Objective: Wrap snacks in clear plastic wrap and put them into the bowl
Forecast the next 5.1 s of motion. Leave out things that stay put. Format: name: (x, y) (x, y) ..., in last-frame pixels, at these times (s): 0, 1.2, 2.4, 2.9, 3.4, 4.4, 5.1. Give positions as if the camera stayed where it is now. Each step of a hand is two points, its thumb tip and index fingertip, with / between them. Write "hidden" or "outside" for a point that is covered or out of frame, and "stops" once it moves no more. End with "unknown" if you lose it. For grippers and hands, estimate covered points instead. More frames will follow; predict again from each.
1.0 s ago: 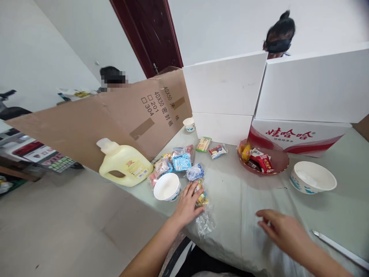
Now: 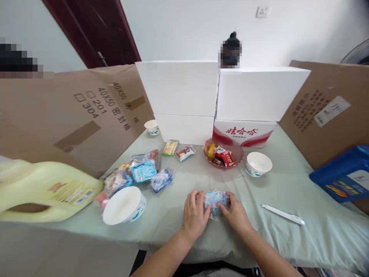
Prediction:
yellow and blue snack packets: (216, 202) (223, 203) (225, 212) (218, 207) (220, 205) (229, 145) (220, 142)
clear plastic wrap sheet: (216, 204) (228, 202) (221, 215) (219, 217) (213, 200) stops
white utility knife: (284, 215) (277, 212) (283, 213) stops
left hand: (207, 204)/(206, 192) (204, 199)/(206, 200) (202, 206)/(212, 198) (209, 211)/(214, 208) (218, 219)/(217, 197) (220, 223)/(217, 203) (216, 212)/(216, 203)
right hand: (219, 202)/(223, 194) (272, 210)/(272, 204) (230, 240)/(226, 245) (220, 224)/(215, 197) (228, 217)/(217, 195) (229, 143)/(230, 135) (218, 139)/(220, 136)

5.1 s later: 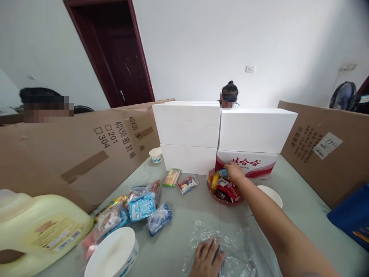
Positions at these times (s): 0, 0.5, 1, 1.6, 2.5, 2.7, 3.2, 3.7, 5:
clear plastic wrap sheet: (222, 248) (227, 253) (223, 274) (226, 269) (222, 246) (220, 241) (221, 239) (224, 245) (220, 238)
left hand: (224, 268)/(223, 254) outside/(226, 248) (194, 236)/(195, 229) (191, 262)/(189, 261) (186, 229)/(187, 222) (187, 229)/(186, 220) (215, 250)/(215, 226) (207, 263)/(208, 238) (200, 235)/(201, 225)
right hand: (222, 170)/(223, 166) (212, 258)/(207, 253) (251, 266)/(245, 241) outside (253, 240)/(253, 229) (252, 240)/(250, 228) (226, 255)/(225, 231) outside/(246, 250) (233, 257)/(232, 236)

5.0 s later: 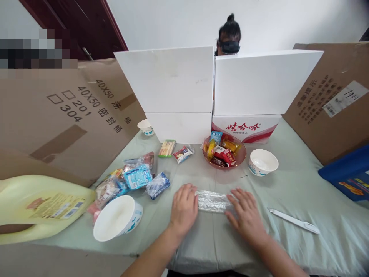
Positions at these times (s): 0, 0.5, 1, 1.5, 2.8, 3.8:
clear plastic wrap sheet: (212, 202) (218, 213) (228, 228) (219, 207) (222, 213) (218, 204)
left hand: (196, 197)/(197, 189) (207, 213)/(206, 202) (222, 227)/(228, 225) (212, 223)/(213, 202) (219, 204)/(224, 198) (212, 206)/(223, 188)
right hand: (226, 211)/(226, 195) (242, 252)/(240, 221) outside (221, 194)/(218, 188) (222, 261)/(216, 231) (223, 196)/(220, 195)

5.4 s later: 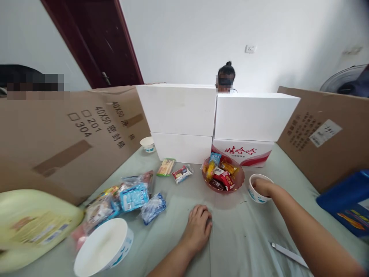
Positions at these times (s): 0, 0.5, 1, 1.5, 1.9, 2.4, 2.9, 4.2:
red and blue snack packets: (182, 174) (182, 170) (187, 193) (219, 227) (218, 221) (216, 230) (214, 231) (217, 232)
clear plastic wrap sheet: (183, 173) (183, 169) (187, 193) (220, 220) (219, 215) (216, 227) (214, 231) (220, 230)
white utility knife: (290, 255) (290, 255) (290, 255) (287, 250) (228, 232) (229, 236) hidden (277, 251)
left hand: (208, 224)/(212, 220) (189, 176)/(193, 170) (189, 201)/(188, 186) (208, 244)/(218, 238) (207, 245)/(214, 235) (213, 214)/(217, 204) (212, 245)/(215, 240) (207, 240)/(210, 234)
right hand: (248, 176)/(249, 173) (256, 199)/(252, 195) unknown

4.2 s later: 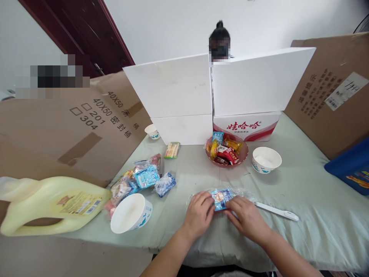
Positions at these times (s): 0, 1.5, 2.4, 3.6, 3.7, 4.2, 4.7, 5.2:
red and blue snack packets: (221, 199) (224, 200) (206, 158) (223, 159) stops
clear plastic wrap sheet: (225, 198) (220, 224) (210, 209) (217, 224) (219, 221) (220, 218) (219, 202) (221, 200)
left hand: (213, 206)/(216, 201) (220, 220)/(226, 217) (204, 161)/(205, 155) (222, 214)/(224, 193) (218, 209)/(219, 188) (192, 262)/(201, 240) (187, 199)/(190, 200) (195, 185)/(194, 188)
right hand: (227, 210)/(225, 206) (238, 204)/(234, 206) (242, 199)/(233, 192) (226, 209)/(223, 202) (227, 207)/(225, 190) (253, 261)/(239, 229) (253, 213)/(249, 205) (248, 197)/(246, 187)

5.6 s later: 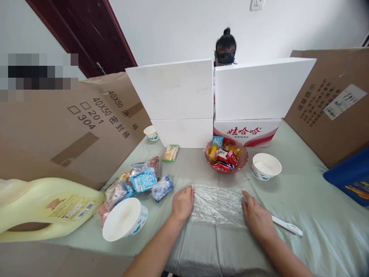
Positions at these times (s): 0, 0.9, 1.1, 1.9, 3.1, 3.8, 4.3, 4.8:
clear plastic wrap sheet: (218, 205) (216, 203) (217, 204) (219, 203) (229, 228) (224, 211) stops
left hand: (192, 190)/(191, 193) (208, 211)/(206, 191) (190, 227)/(194, 216) (192, 191)/(193, 192) (228, 239)/(235, 235) (218, 224)/(223, 216) (218, 202)/(222, 201) (216, 201)/(224, 200)
right hand: (245, 202)/(244, 192) (225, 217)/(227, 193) (245, 234)/(240, 215) (247, 204)/(244, 199) outside/(245, 271) (221, 200)/(218, 190) (231, 211)/(227, 197) (240, 222)/(231, 213)

